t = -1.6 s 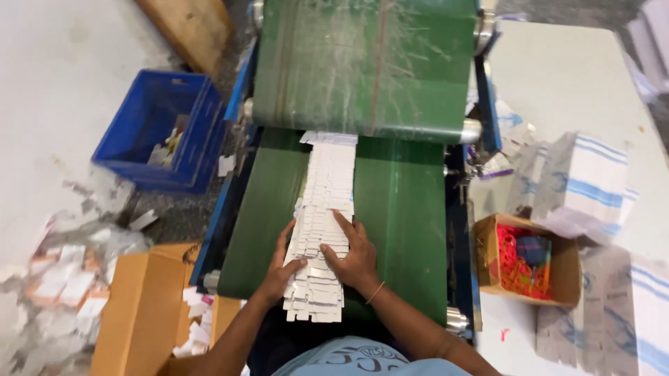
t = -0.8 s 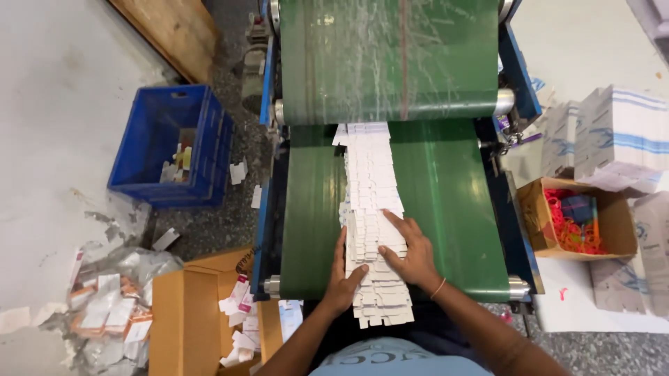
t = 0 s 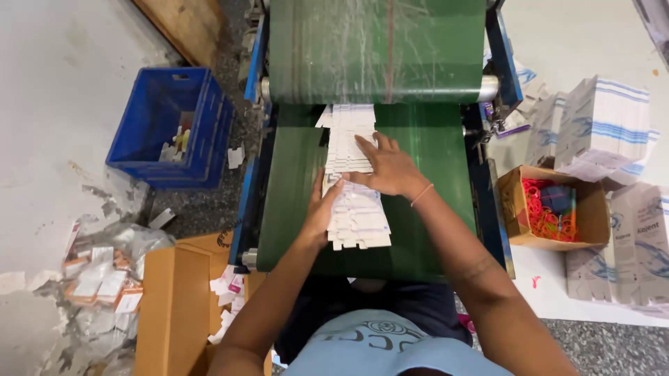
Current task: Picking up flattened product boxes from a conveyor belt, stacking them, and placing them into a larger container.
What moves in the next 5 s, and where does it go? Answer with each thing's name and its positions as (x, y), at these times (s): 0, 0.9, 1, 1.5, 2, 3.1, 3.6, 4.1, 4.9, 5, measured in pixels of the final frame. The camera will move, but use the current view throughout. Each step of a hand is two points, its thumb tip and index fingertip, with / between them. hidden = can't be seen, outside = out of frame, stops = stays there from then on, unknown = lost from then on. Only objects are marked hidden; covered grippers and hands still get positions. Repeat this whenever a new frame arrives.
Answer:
bundle of flattened white and blue boxes: (353, 183) (401, 206) (428, 161) (435, 148) (433, 154) (427, 164) (432, 170) (433, 168) (439, 160) (440, 164)
left hand: (339, 183)/(327, 169) (374, 245)/(389, 202) (402, 227)/(414, 167) (414, 211)/(403, 138) (420, 212)/(419, 149) (418, 202)/(434, 147) (440, 183)/(419, 124) (413, 231)/(423, 156) (425, 197)/(415, 148) (431, 195)/(417, 153)
right hand: (348, 177)/(360, 136) (396, 240)/(440, 183) (426, 203)/(474, 142) (441, 201)/(459, 144) (435, 204)/(459, 154) (452, 195)/(455, 152) (450, 202)/(456, 161) (424, 228)/(468, 159) (421, 161)/(478, 135) (424, 163)/(472, 145)

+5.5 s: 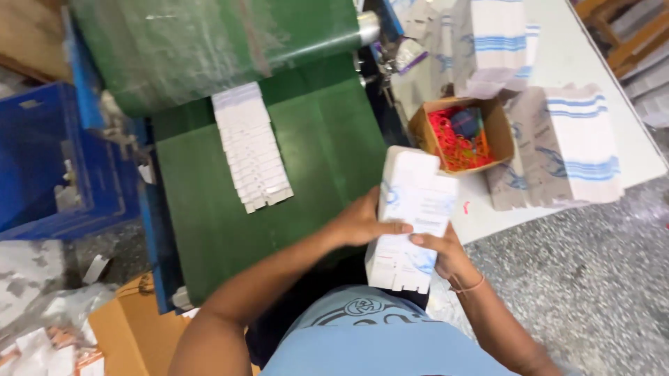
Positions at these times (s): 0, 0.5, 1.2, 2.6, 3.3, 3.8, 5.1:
bundle of flattened white and blue boxes: (412, 217) (481, 191) (398, 184) (397, 170) (374, 178) (391, 177) hidden
left hand: (406, 227)/(392, 189) (471, 138)/(460, 137) (358, 197)/(361, 200) (365, 246)/(349, 208) (340, 239)/(322, 199) (372, 240)/(356, 205) (385, 258)/(387, 242)
right hand: (416, 242)/(410, 211) (472, 234)/(451, 202) (412, 211)/(383, 183) (405, 182)/(380, 161) (385, 197)/(376, 169) (386, 240)/(394, 203) (506, 38)/(520, 49)

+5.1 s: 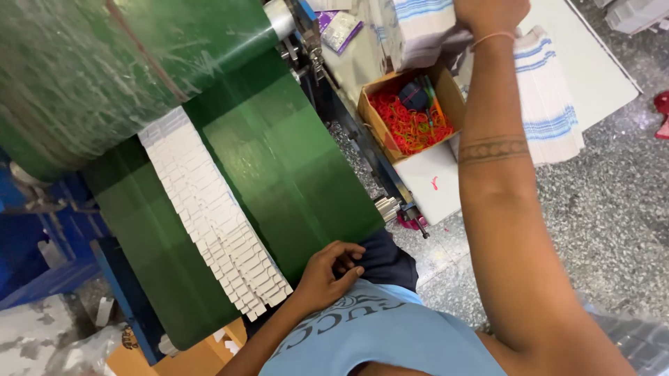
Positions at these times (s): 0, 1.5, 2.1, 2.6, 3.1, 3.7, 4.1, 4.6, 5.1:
bundle of flattened white and blue boxes: (212, 214) (177, 198) (179, 196) (178, 202) (178, 205) (173, 213) (176, 215) (177, 219) (169, 222)
left hand: (360, 271)/(360, 252) (183, 196)/(163, 180) (189, 198)/(162, 180) (191, 205)/(165, 188) (192, 213)/(166, 195) (193, 223)/(164, 205) (198, 230)/(168, 213) (199, 237)/(174, 216) (176, 235)/(171, 215)
right hand: outside/(475, 4) (188, 208)/(172, 163) (189, 208)/(178, 162) (191, 217)/(182, 168) (194, 224)/(184, 175) (194, 234)/(183, 186) (200, 240)/(189, 192) (201, 248)/(191, 199) (198, 240)/(183, 187)

